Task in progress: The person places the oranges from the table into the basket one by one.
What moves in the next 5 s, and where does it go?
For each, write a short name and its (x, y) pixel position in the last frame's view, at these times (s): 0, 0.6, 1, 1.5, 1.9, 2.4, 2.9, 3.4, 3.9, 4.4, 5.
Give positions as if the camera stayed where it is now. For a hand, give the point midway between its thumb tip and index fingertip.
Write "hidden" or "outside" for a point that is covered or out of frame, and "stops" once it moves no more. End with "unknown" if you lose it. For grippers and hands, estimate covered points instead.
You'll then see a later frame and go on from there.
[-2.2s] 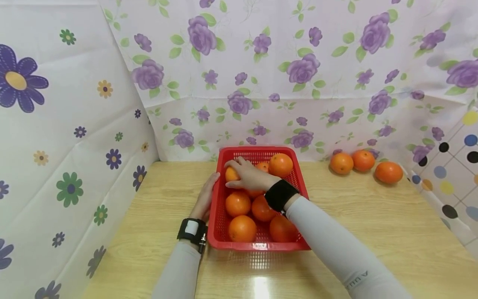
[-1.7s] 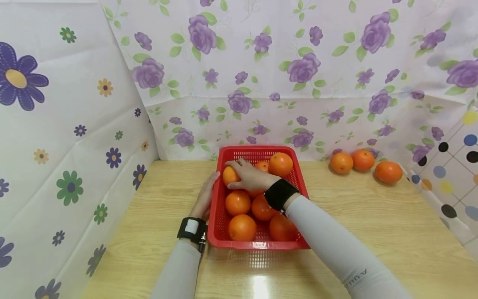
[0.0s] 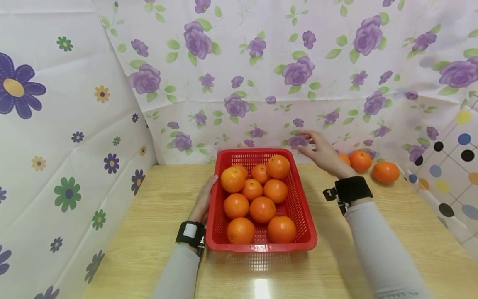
light orange: (340, 162) (340, 162) (340, 162) (340, 162) (337, 162) (336, 162) (337, 167) (337, 168) (332, 156) (314, 148) (296, 156)
right hand: (295, 141) (322, 144) (328, 145) (329, 153) (326, 158) (325, 161) (323, 167) (324, 166) (318, 156) (302, 149) (283, 157)

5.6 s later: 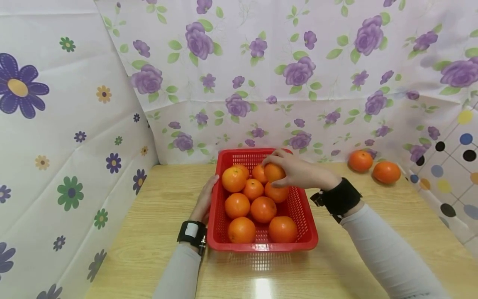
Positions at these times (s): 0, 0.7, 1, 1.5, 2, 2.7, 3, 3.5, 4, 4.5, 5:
light orange: (275, 173) (254, 190) (241, 202) (231, 210) stops
right hand: (263, 177) (244, 193) (231, 206) (221, 211) (217, 214) (239, 174) (262, 156) (304, 137) (333, 136) (360, 140) (375, 156)

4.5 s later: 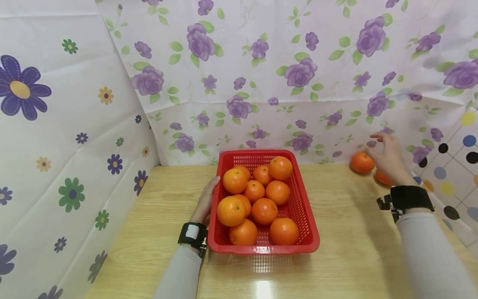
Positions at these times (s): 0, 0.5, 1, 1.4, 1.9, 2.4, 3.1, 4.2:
deep orange fruit: (388, 174) (388, 174) (386, 172) (386, 174) (388, 177) (388, 174) (376, 155) (323, 142)
right hand: (362, 142) (377, 157) (375, 167) (374, 172) (376, 175) (376, 172) (364, 153) (312, 140)

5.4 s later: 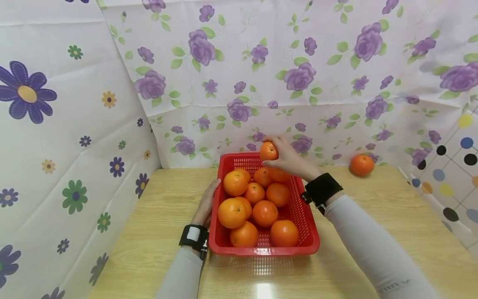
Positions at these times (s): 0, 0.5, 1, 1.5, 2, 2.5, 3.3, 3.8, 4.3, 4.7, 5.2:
deep orange fruit: (270, 152) (256, 162) (254, 167) (252, 170) stops
right hand: (259, 153) (248, 164) (245, 167) (244, 171) (244, 171) (252, 157) (314, 132) (347, 141) (356, 152) (355, 157) (348, 161)

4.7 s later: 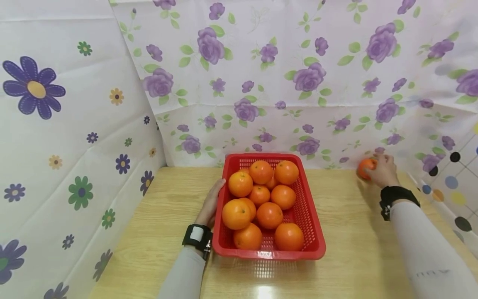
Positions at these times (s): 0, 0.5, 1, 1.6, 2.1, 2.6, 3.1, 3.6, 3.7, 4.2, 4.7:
deep orange fruit: (368, 169) (367, 168) (367, 173) (364, 168) (359, 159) (352, 155) (333, 150) (302, 154) (296, 156) (266, 177) (260, 194)
right hand: (363, 161) (356, 165) (354, 173) (350, 164) (343, 154) (337, 150) (318, 147) (287, 154) (281, 157) (254, 178) (251, 193)

